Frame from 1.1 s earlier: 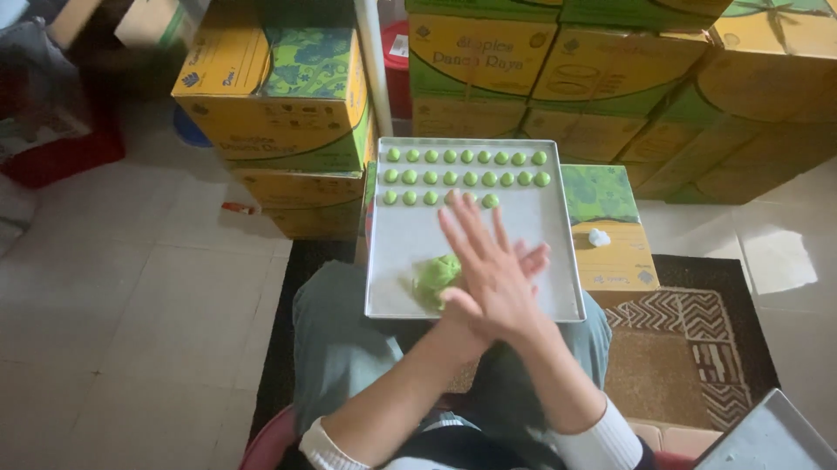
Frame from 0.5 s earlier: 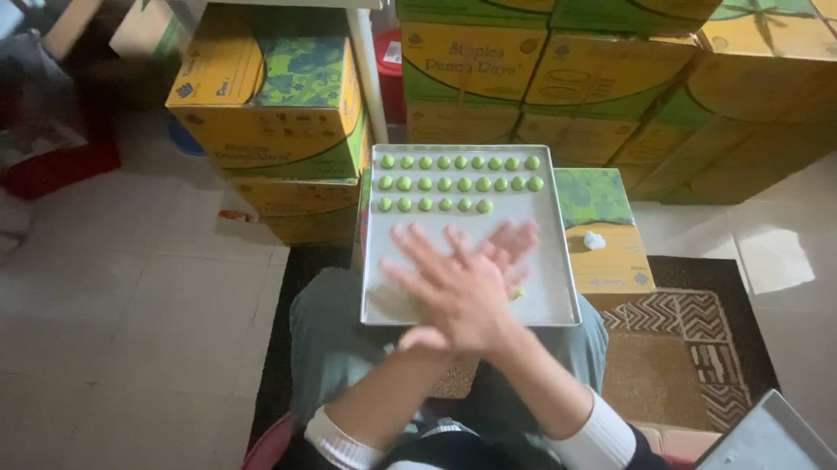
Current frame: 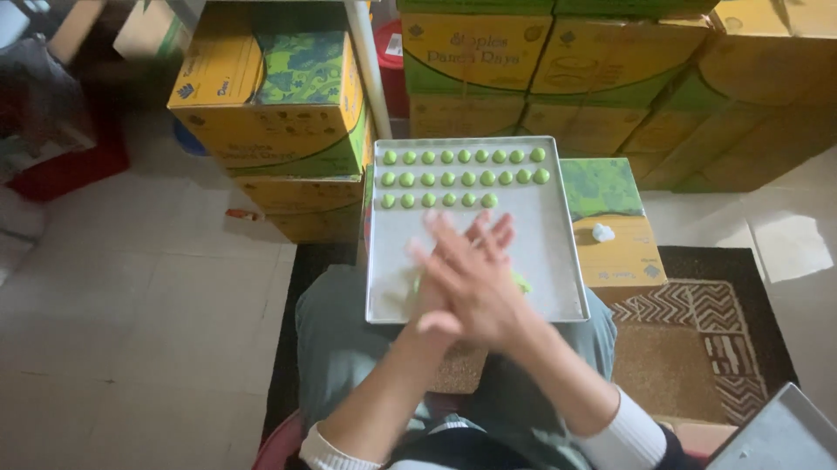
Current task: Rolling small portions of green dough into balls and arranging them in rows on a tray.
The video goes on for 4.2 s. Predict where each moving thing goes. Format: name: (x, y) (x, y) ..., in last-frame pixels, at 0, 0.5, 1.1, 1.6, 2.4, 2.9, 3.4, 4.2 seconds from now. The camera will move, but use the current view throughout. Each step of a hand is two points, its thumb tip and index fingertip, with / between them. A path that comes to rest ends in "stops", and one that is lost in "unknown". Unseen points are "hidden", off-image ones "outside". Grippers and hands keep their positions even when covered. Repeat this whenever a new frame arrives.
left hand: (465, 235)/(511, 220) (455, 231)/(512, 214) (421, 222)/(484, 201) (429, 229)/(491, 211) (426, 233)/(481, 208) (410, 232)/(466, 205) (424, 237)/(480, 212) (415, 237)/(476, 213)
right hand: (417, 335)/(408, 245) (397, 342)/(379, 251) (460, 340)/(445, 263) (463, 340)/(463, 257) (436, 370)/(429, 273) (474, 335)/(476, 241) (452, 342)/(444, 258) (473, 353)/(461, 264)

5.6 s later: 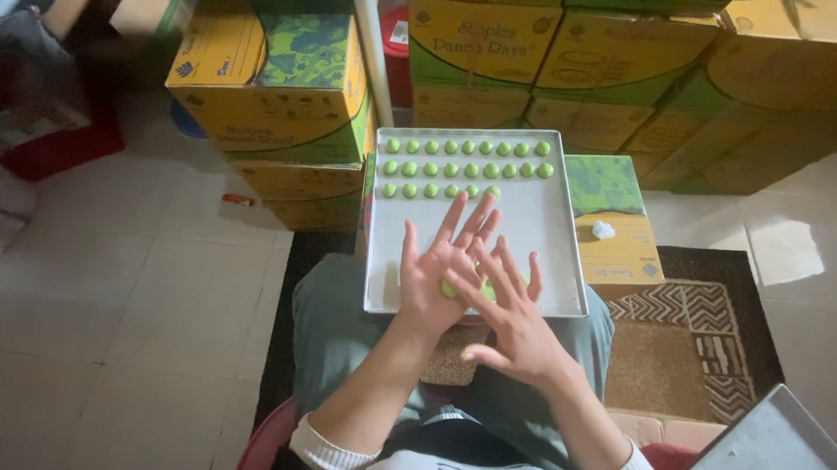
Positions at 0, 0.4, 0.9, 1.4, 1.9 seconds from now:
small green dough ball: (450, 287) (449, 290) (449, 281) (455, 288) (531, 205)
left hand: (405, 217)/(464, 192) (413, 218)/(464, 194) (407, 223)/(465, 195) (422, 227)/(476, 202) (387, 221)/(428, 193)
right hand: (457, 368)/(444, 276) (451, 369)/(443, 276) (459, 342)/(454, 273) (455, 307)/(454, 274) (529, 212)/(536, 193)

